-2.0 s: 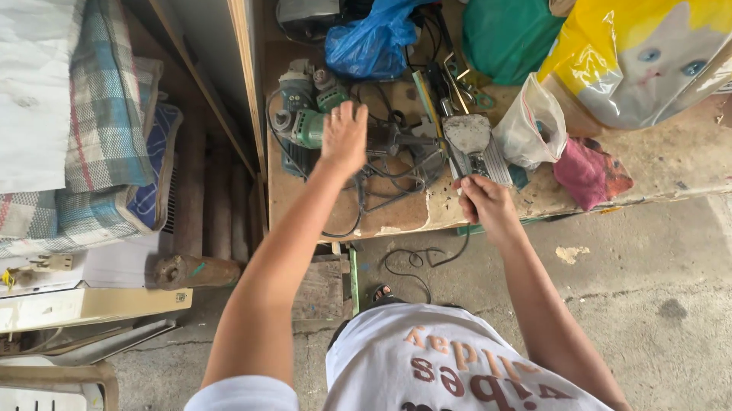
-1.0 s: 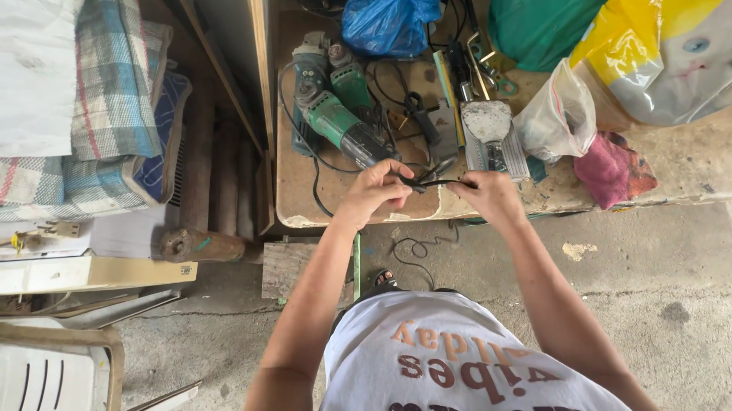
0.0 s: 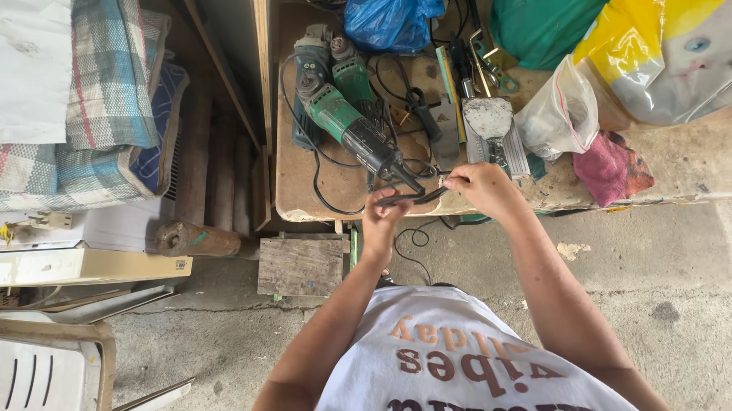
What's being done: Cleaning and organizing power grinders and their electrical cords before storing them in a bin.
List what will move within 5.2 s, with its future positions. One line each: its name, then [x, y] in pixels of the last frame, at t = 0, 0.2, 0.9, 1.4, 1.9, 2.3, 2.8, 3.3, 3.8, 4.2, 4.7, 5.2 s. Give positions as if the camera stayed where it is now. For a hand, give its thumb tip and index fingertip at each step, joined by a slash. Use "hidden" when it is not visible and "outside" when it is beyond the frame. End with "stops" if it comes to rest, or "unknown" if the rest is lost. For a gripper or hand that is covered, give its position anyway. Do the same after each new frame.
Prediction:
black power cord: [417, 199] [407, 202] [381, 163] [380, 163] [397, 186] [404, 187] [382, 173] [394, 168] [371, 168] [371, 158] [383, 169] [360, 171]
left hand: [408, 204]/[394, 193] [412, 209]/[402, 197] [402, 185]/[398, 173] [408, 197]/[391, 178] [384, 182]/[379, 182] [390, 181]/[386, 177] [400, 181]/[391, 171] [390, 167]/[394, 179] [355, 151]/[365, 153] [396, 157]/[397, 135] [373, 165]/[388, 174] [343, 159]/[358, 160]
right hand: [447, 183]/[452, 183] [441, 190]/[443, 188] [407, 180]/[411, 176] [404, 183]/[401, 178] [414, 219]/[404, 181] [449, 187]/[441, 183] [415, 177]/[415, 171] [413, 148]/[407, 145] [385, 190]/[381, 188] [417, 193]/[415, 186] [364, 158]/[367, 148] [378, 164]/[370, 163]

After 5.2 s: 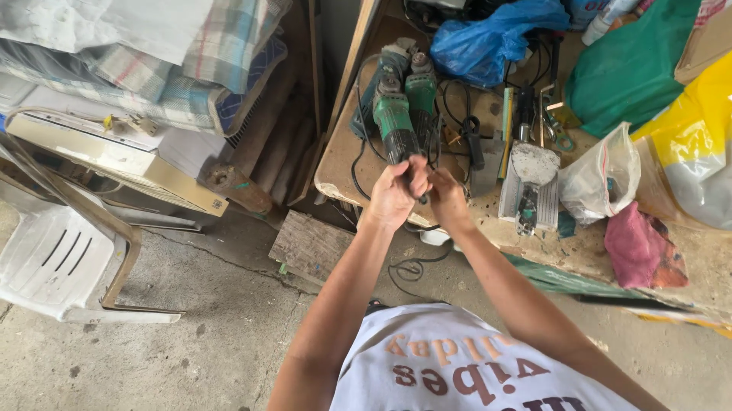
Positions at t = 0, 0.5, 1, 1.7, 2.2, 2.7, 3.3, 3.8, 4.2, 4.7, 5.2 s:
black power cord: [414, 180] [429, 168] [436, 177] [421, 181] [434, 177] [413, 172] [427, 166] [435, 173] [434, 180] [413, 176] [443, 187]
left hand: [406, 162]/[417, 167] [453, 164]/[441, 143] [447, 169]/[456, 192] [426, 160]/[432, 145] [460, 222]/[452, 203] [428, 175]/[435, 188] [462, 173]/[441, 152] [468, 221]/[457, 188] [455, 186]/[450, 198] [420, 152]/[427, 149] [455, 199]/[452, 200]
right hand: [431, 181]/[423, 178] [464, 236]/[469, 230] [431, 160]/[436, 149] [436, 220]/[436, 218] [454, 191]/[449, 187] [424, 160]/[417, 159] [444, 227]/[441, 212] [472, 195]/[469, 183] [430, 148]/[429, 150] [420, 224]/[417, 234] [440, 177]/[440, 168]

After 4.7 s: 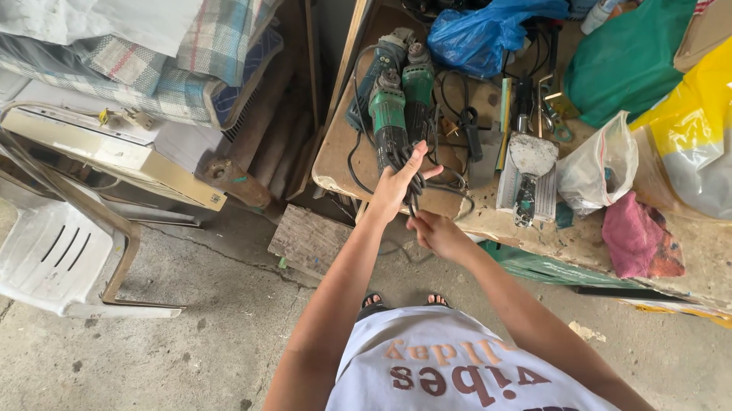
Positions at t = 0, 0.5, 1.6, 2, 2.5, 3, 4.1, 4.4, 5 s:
black power cord: [408, 174] [438, 185] [424, 163] [417, 176] [403, 172] [397, 170] [414, 196] [395, 196] [387, 187]
left hand: [414, 149]/[422, 146] [450, 197]/[448, 197] [443, 173]/[439, 184] [424, 184]/[431, 189] [410, 174]/[411, 172] [400, 161]/[393, 166] [385, 158]/[413, 177] [399, 195]/[395, 189] [382, 180]/[384, 170]
right hand: [415, 221]/[413, 232] [434, 175]/[435, 165] [443, 196]/[448, 188] [399, 151]/[400, 147] [414, 174]/[409, 160] [414, 169]/[410, 172] [396, 182]/[400, 164] [436, 150]/[432, 141] [397, 133]/[395, 144]

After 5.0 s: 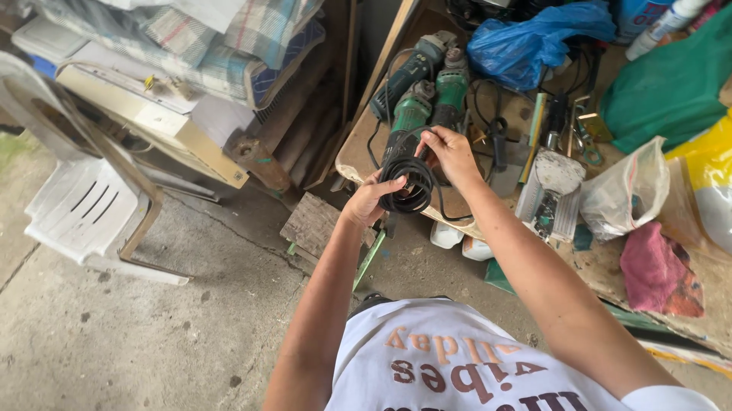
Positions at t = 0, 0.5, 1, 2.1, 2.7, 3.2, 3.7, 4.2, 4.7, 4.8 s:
black power cord: [406, 185] [409, 184] [413, 186] [412, 175] [403, 179] [414, 156] [416, 158] [414, 163] [415, 169] [412, 169]
left hand: [402, 177]/[405, 169] [407, 175]/[408, 166] [419, 177]/[413, 174] [414, 169]/[405, 170] [409, 170]/[400, 169] [411, 140]/[406, 145] [411, 147]/[405, 141] [413, 150]/[408, 147] [417, 157]/[393, 154] [414, 159]/[395, 154]
right hand: [423, 134]/[419, 145] [414, 149]/[408, 153] [424, 166]/[410, 174] [407, 207]/[421, 188] [451, 237]/[450, 225] [454, 211]/[458, 188] [447, 165]/[444, 150] [439, 186]/[425, 163] [422, 185]/[429, 165] [424, 185]/[432, 168]

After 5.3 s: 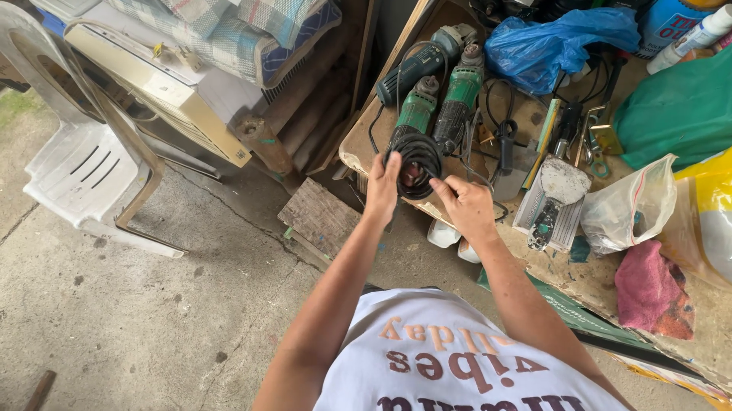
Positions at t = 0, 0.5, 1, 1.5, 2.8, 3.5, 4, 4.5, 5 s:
black power cord: [413, 164] [430, 171] [449, 166] [416, 159] [425, 169] [421, 160] [411, 172] [415, 180] [406, 189]
left hand: [393, 154]/[400, 157] [429, 155]/[415, 152] [439, 167]/[433, 156] [410, 152]/[405, 146] [419, 156]/[406, 156] [421, 154]/[406, 152] [419, 188]/[408, 176] [419, 204]/[413, 191] [381, 171]/[381, 175]
right hand: [433, 184]/[446, 198] [481, 205]/[487, 223] [540, 165]/[537, 183] [468, 164]/[463, 157] [441, 168]/[434, 161] [434, 177]/[441, 135] [423, 171]/[429, 160] [430, 177]/[430, 154] [421, 180]/[422, 173]

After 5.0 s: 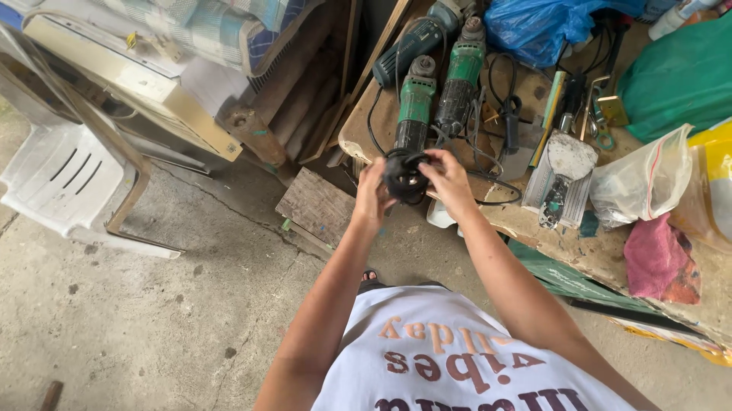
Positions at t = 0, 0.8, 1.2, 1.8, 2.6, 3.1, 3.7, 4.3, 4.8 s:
green and black angle grinder: [413, 116] [417, 114] [424, 108] [427, 227] outside outside hidden hidden hidden
black power cord: [406, 176] [401, 193] [420, 179] [427, 280] outside outside outside hidden hidden
left hand: [379, 160]/[378, 163] [397, 188]/[398, 181] [411, 177]/[412, 166] [422, 281]/[399, 227] outside outside outside unknown
right hand: [421, 166]/[422, 157] [404, 148]/[451, 109] [427, 125]/[444, 113] [411, 189]/[405, 152] outside outside unknown

